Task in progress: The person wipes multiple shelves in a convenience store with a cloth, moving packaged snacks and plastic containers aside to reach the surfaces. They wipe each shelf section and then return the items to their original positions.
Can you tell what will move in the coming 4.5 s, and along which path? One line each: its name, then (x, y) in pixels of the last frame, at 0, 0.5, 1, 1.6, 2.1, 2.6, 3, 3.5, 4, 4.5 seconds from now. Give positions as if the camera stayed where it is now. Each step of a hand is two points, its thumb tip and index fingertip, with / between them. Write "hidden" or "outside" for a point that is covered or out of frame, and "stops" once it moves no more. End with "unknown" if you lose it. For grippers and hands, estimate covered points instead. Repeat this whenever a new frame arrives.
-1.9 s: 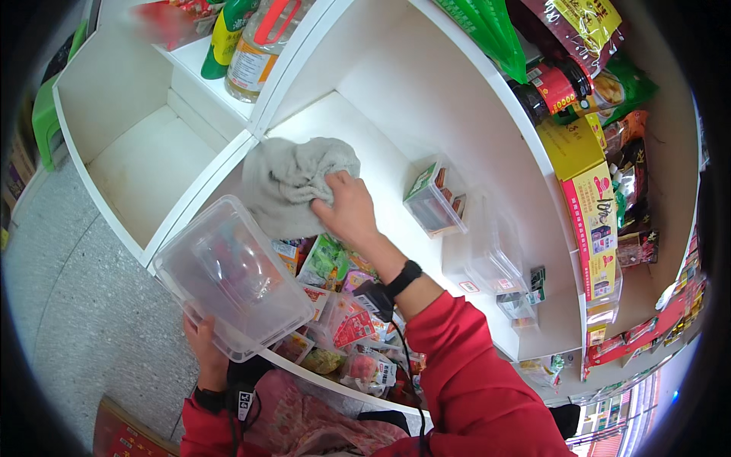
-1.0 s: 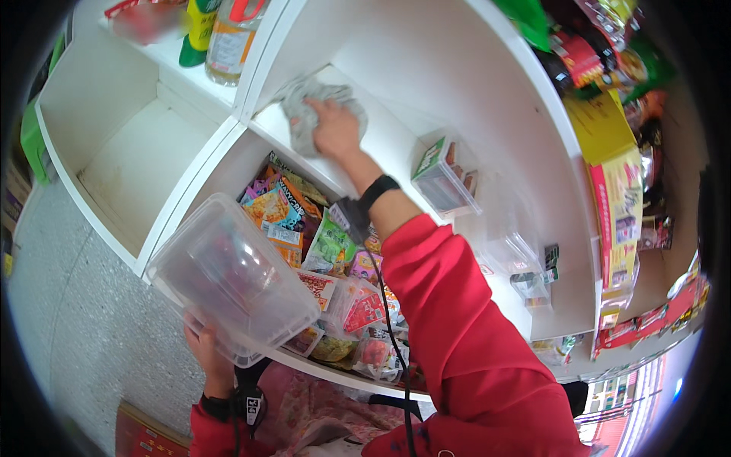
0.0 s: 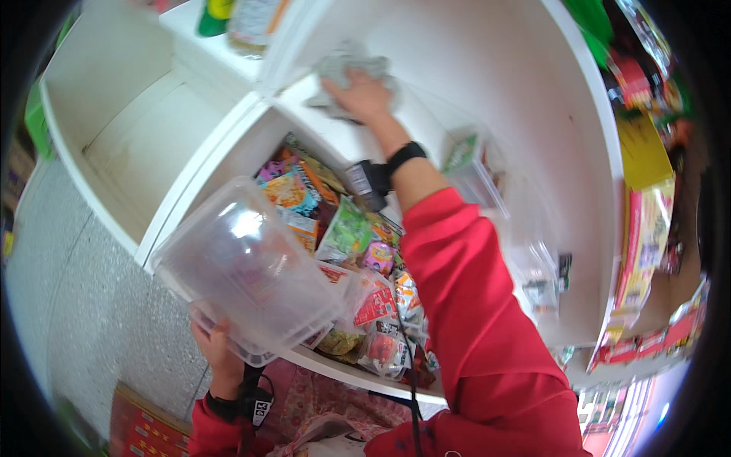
grey cleaning cloth: (352, 78) (390, 179) (435, 249) (440, 248) (437, 247) (434, 248) (435, 247) (438, 247) (438, 242) (430, 284)
empty clear plastic container: (248, 272) (233, 257) (397, 142) (461, 144) (412, 87) (402, 97) (443, 100) stops
clear container of brown snack packets: (472, 167) (472, 167) (472, 167) (472, 167) (472, 167) (472, 167) (472, 167) (456, 162) (457, 138) (457, 138)
left hand: (220, 323)/(208, 299) (206, 302)/(195, 277) (371, 99)/(355, 110) (447, 275)/(457, 252) (330, 131)/(347, 124) (368, 123)/(381, 111) (451, 198)/(472, 187) (441, 170)/(440, 162) (471, 209)/(495, 193) (488, 266)/(489, 254)
right hand: (323, 84)/(344, 70) (373, 212)/(377, 179) (431, 275)/(435, 252) (430, 280)/(437, 258) (431, 279)/(436, 257) (429, 279)/(434, 256) (427, 277)/(433, 255) (424, 278)/(432, 256) (421, 273)/(429, 252) (434, 290)/(433, 274)

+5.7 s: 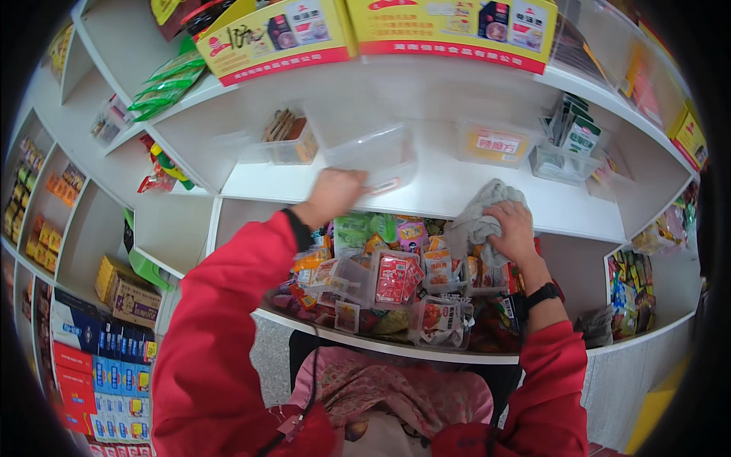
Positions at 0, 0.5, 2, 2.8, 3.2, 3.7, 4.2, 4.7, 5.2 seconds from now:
grey cleaning cloth: (485, 217) (485, 217) (480, 219) (235, 194) (312, 190) (524, 209) (570, 210) (595, 209) (512, 333)
stack of empty clear containers: (371, 158) (370, 130) (375, 122) stops
left hand: (363, 187)/(353, 180) (426, 183)/(420, 176) (317, 300)/(315, 289) (306, 295)/(302, 294) (300, 293)/(297, 291) (295, 287)/(291, 285) (292, 289)/(287, 279) (295, 289)/(290, 287) (309, 298)/(304, 285)
right hand: (494, 236)/(488, 215) (491, 236)/(487, 215) (482, 229)/(480, 207) (244, 205)/(235, 190) (313, 209)/(307, 189) (530, 215)/(538, 196) (574, 219)/(585, 205) (600, 219)/(613, 209) (531, 337)/(539, 319)

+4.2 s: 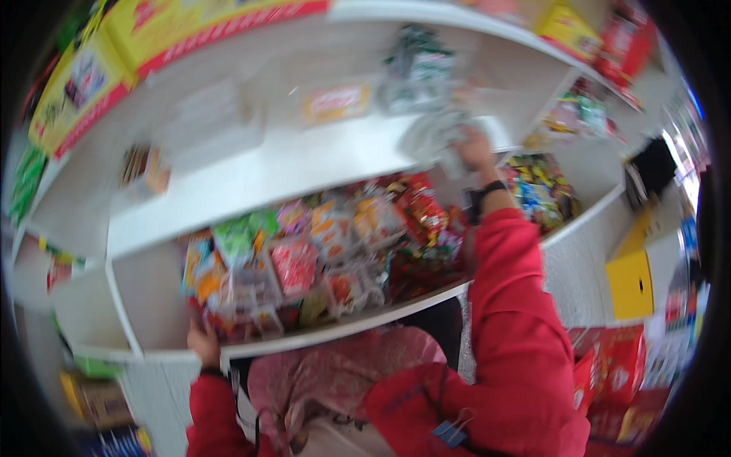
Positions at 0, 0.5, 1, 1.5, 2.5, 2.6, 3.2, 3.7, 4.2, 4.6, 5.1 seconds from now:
grey cleaning cloth: (443, 137) (471, 128) (429, 272) (429, 263) (432, 268) (432, 269) (429, 269) (423, 267) stops
clear container with white paper and snack packet: (248, 294) (248, 294) (248, 294) (248, 294) (250, 292) (246, 291) (249, 288) (238, 284) (226, 203) (233, 178) (211, 183)
left hand: (206, 320)/(197, 313) (208, 319)/(203, 319) (225, 321)/(215, 310) (228, 328)/(218, 317) (243, 312)/(238, 309) (230, 304)/(229, 304) (222, 277)/(215, 266) (207, 282)/(215, 282) (182, 188)/(181, 194) (193, 148)/(188, 160) (196, 214)/(170, 173)
right hand: (450, 144)/(459, 128) (479, 136)/(491, 122) (450, 269)/(450, 249) (445, 271)/(444, 251) (450, 278)/(447, 259) (449, 279)/(447, 258) (449, 279)/(445, 259) (439, 279)/(438, 258) stops

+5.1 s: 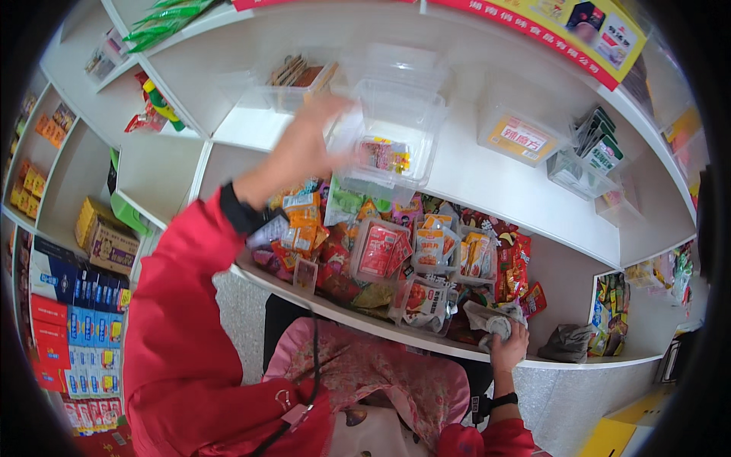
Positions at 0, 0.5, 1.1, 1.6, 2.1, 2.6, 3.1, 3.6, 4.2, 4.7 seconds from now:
clear container with white paper and snack packet: (388, 139) (384, 145) (379, 151) stops
small flat packet of brown spicy snack: (305, 275) (305, 275) (305, 275) (330, 270) (363, 262) (387, 119) (381, 150) stops
clear container of red snack packets: (382, 251) (382, 251) (382, 251) (382, 251) (382, 251) (382, 251) (382, 251) (369, 238) (381, 268) (248, 186)
left hand: (358, 158)/(355, 103) (365, 174)/(364, 161) (294, 253)/(304, 252) (304, 276)/(307, 273) (343, 254)/(348, 244) (362, 177)/(375, 161) (363, 248)/(346, 233) (341, 235)/(337, 229) (331, 272)/(337, 254) (216, 200)/(221, 189)

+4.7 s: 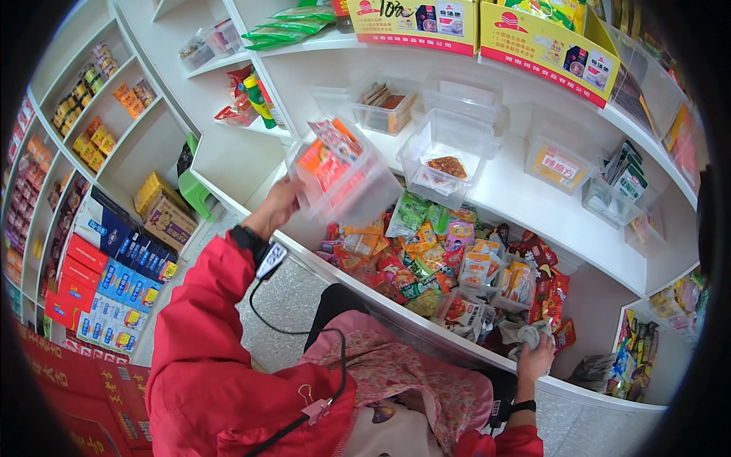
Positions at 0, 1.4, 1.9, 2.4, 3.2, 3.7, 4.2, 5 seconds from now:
grey cleaning cloth: (524, 337) (526, 336) (531, 337) (603, 352) (468, 326) (453, 323) (452, 331) (386, 289)
clear container of red snack packets: (340, 174) (338, 123) stops
left hand: (304, 185)/(308, 179) (352, 227)/(354, 224) (380, 263)/(378, 265) (374, 259)/(364, 250) (384, 256)/(379, 247) (392, 276)/(394, 261) (389, 269)/(385, 255) (377, 277)/(383, 264)
right hand: (526, 347)/(541, 332) (525, 346)/(537, 333) (524, 342)/(539, 332) (597, 370)/(613, 367) (445, 331)/(458, 312) (434, 339)/(443, 317) (445, 349)/(452, 327) (393, 303)/(406, 281)

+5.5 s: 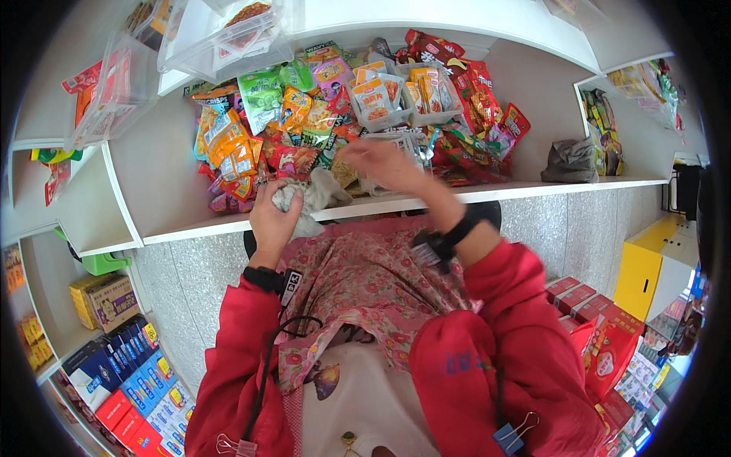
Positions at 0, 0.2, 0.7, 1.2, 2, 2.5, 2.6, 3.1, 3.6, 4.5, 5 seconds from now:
clear container of silver and red snack packets: (396, 154) (396, 154) (394, 162) (370, 159) outside outside stops
clear container of orange stick snack packets: (431, 93) (431, 93) (431, 93) (431, 93) (431, 93) (431, 93) (431, 93) (428, 92) (427, 98) (567, 77) (534, 4)
left hand: (301, 196)/(283, 182) (293, 185)/(280, 184) (291, 189)/(277, 185) (295, 183)/(282, 180) (303, 175)/(289, 169) (299, 179)/(285, 174) (298, 180)/(285, 176) (292, 189)/(279, 186) (286, 194)/(276, 190) (295, 178)/(281, 173) (296, 178)/(282, 173)
right hand: (352, 158)/(345, 152) (451, 115)/(452, 114) (421, 144)/(410, 138) (399, 131)/(399, 127) outside (492, 24)/(487, 30) (477, 78)/(476, 84) (435, 113)/(440, 112) (439, 116)/(438, 123) (584, 134)/(573, 130) (522, 34)/(500, 38)

